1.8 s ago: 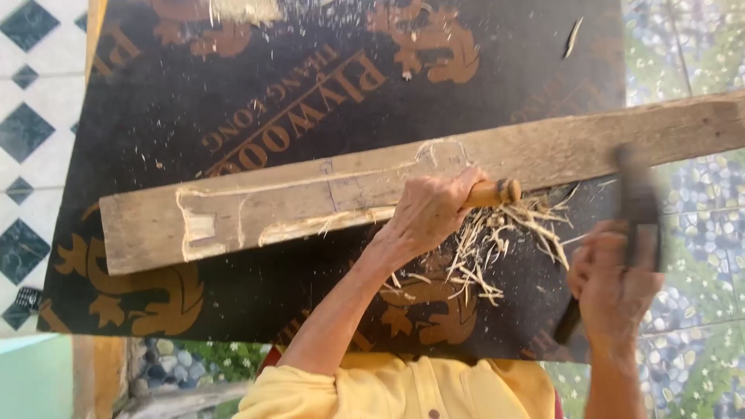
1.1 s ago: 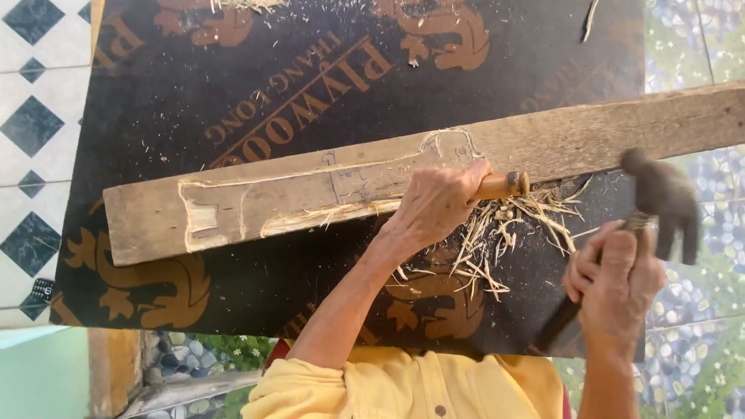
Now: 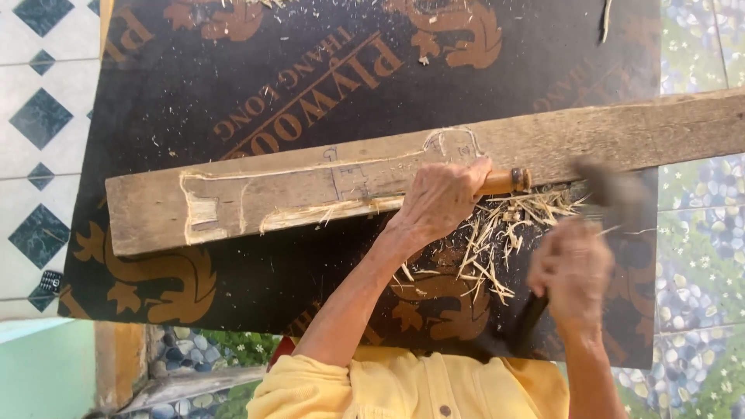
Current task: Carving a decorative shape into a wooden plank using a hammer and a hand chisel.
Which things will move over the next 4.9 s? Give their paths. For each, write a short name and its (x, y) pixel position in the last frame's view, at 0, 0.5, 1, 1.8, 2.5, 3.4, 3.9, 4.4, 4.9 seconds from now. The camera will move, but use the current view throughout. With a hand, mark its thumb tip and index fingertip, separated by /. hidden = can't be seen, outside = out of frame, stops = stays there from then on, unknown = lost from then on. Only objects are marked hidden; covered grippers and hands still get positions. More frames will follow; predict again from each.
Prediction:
claw hammer with black handle: (570, 239) (548, 258) (573, 254) (515, 254) (512, 266) (485, 257) (485, 258) (505, 304) (535, 359)
chisel with orange wooden handle: (461, 189) (453, 187) (448, 186) (432, 188) (295, 165) (362, 194) (370, 206) (294, 220) (403, 294)
left hand: (478, 177)/(475, 187) (476, 180)/(470, 190) (487, 176)/(464, 181) (462, 166)/(455, 184) (337, 137)/(340, 127) (403, 178)/(412, 167) (419, 189)/(426, 178) (328, 186)/(332, 166) (456, 290)/(453, 269)
right hand: (583, 221)/(551, 246) (546, 232)/(531, 253) (562, 232)/(552, 246) (511, 229)/(500, 246) (509, 234)/(493, 246) (473, 235)/(467, 253) (470, 245)/(469, 234) (470, 254)/(479, 230) (438, 275)/(452, 231)

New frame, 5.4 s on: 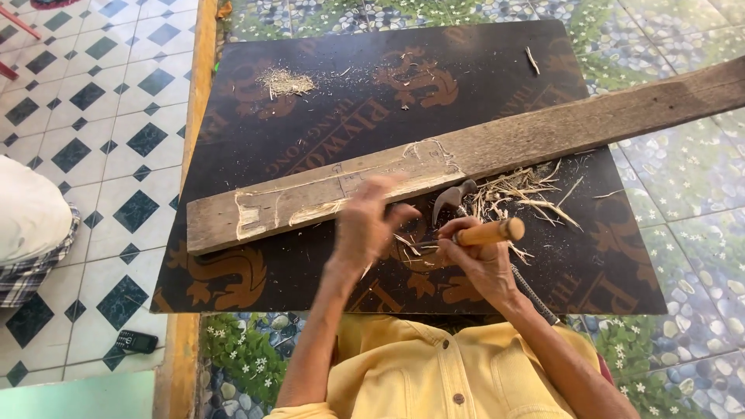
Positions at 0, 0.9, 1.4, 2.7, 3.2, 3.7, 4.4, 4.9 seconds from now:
chisel with orange wooden handle: (466, 237) (465, 236) (457, 241) (328, 173) (331, 176) (328, 181) (333, 183) (342, 185)
left hand: (421, 209)/(404, 184) (341, 195)/(341, 203) (321, 181)/(321, 178) (339, 165)/(343, 165) (346, 166)/(349, 175) (343, 166)/(345, 176) (352, 169)/(351, 181) (363, 175)/(362, 187)
right hand: (442, 243)/(442, 230) (445, 239)/(446, 235) (438, 246)/(440, 241) (481, 253)/(481, 240) (482, 267)/(489, 242) stops

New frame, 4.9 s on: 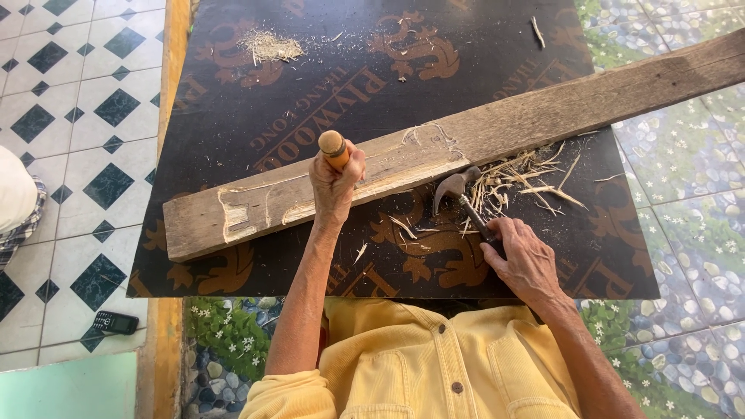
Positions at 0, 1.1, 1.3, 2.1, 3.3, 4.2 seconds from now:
claw hammer with black handle: (490, 235) (448, 106) (420, 148) (484, 249) stops
chisel with orange wooden handle: (340, 161) (352, 149) (350, 152) (328, 121) (312, 151) (355, 165)
left hand: (364, 151)/(361, 163) (373, 150)/(369, 157) (379, 150)/(378, 153) (353, 104)/(358, 94) (325, 122)/(328, 108) (386, 143)/(392, 142)
right hand: (485, 249)/(491, 230) (457, 145)/(446, 103) (439, 166)/(421, 143) (475, 253)/(468, 241) stops

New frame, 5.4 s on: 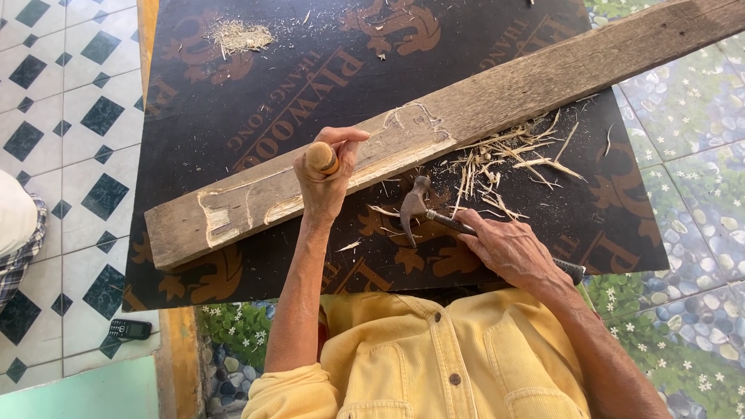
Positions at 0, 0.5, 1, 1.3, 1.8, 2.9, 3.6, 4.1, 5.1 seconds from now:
claw hammer with black handle: (474, 233) (463, 155) (406, 102) (401, 128) (451, 183) stops
chisel with orange wooden handle: (329, 166) (322, 154) (327, 147) (326, 138) (314, 123) (297, 109) (290, 110) (282, 126) (303, 149)
left hand: (359, 137)/(366, 136) (350, 133)/(358, 130) (356, 126)/(362, 123) (350, 126)/(351, 137) (340, 106)/(348, 97) (316, 80)/(322, 75) (307, 87)/(311, 75) (288, 100)/(288, 87) (323, 124)/(334, 117)
right hand: (464, 236)/(459, 218) (469, 180)/(460, 151) (421, 133)/(388, 87) (417, 143)/(393, 111) (444, 189)/(433, 161) (439, 187)/(424, 158) (437, 187)/(424, 159) (437, 187)/(425, 160) (442, 188)/(431, 162)

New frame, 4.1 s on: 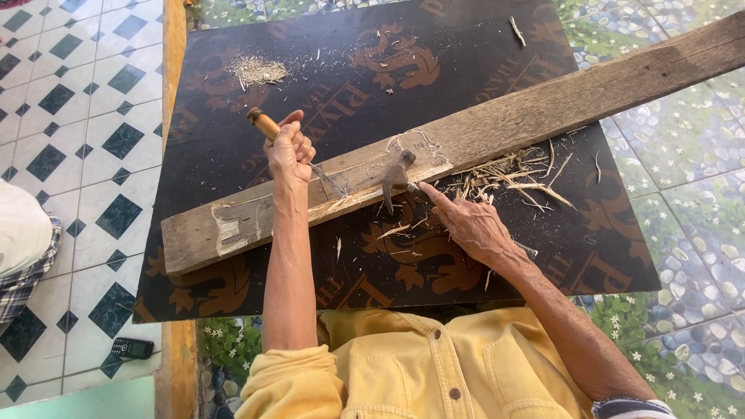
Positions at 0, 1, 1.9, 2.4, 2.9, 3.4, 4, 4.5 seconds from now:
claw hammer with black handle: (447, 206) (448, 201) (396, 155) (469, 170) (471, 181) stops
chisel with orange wooden handle: (293, 149) (314, 167) (341, 160) (326, 142) (313, 132) (309, 131) (299, 143) (316, 154)
left hand: (300, 125)/(301, 113) (332, 145)/(342, 139) (349, 149)/(352, 146) (346, 125)/(356, 119) (330, 108)/(336, 103) (325, 107)/(331, 100) (307, 120)/(309, 107) (330, 128)/(334, 117)
right hand: (437, 206)/(426, 181) (441, 206)/(431, 183) (407, 168)/(385, 145) (464, 174)/(457, 150) stops

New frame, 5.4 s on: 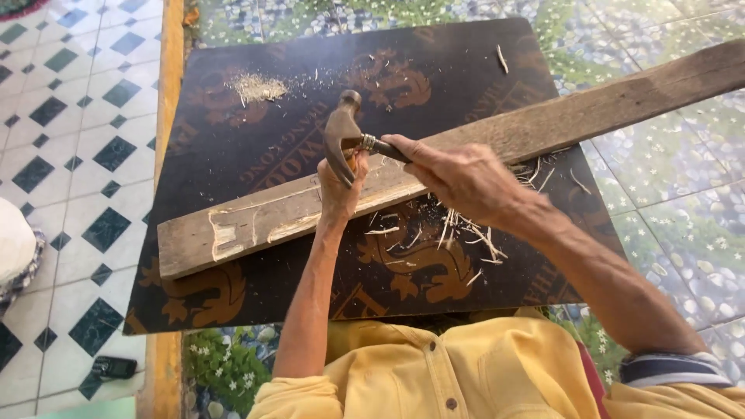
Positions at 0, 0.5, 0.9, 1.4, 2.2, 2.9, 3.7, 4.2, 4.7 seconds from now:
claw hammer with black handle: (407, 157) (430, 165) (465, 182) (462, 182) (464, 184) (464, 184) (467, 193) stops
chisel with orange wooden handle: (347, 159) (345, 161) (340, 151) (332, 140) (320, 140) (280, 183) (270, 200) stops
left hand: (363, 156)/(365, 151) (366, 157)/(368, 157) (359, 138)/(370, 131) (350, 121)/(358, 119) (337, 122)/(340, 116) (294, 179)/(299, 170) (289, 190)/(283, 184) stops
right hand: (416, 166)/(395, 140) (435, 173)/(419, 152) (451, 180)/(446, 162) (456, 179)/(448, 155) (457, 183)/(451, 155) (451, 178)/(456, 161) (345, 210)/(346, 205) (346, 200)/(349, 197) (347, 202)/(350, 196)

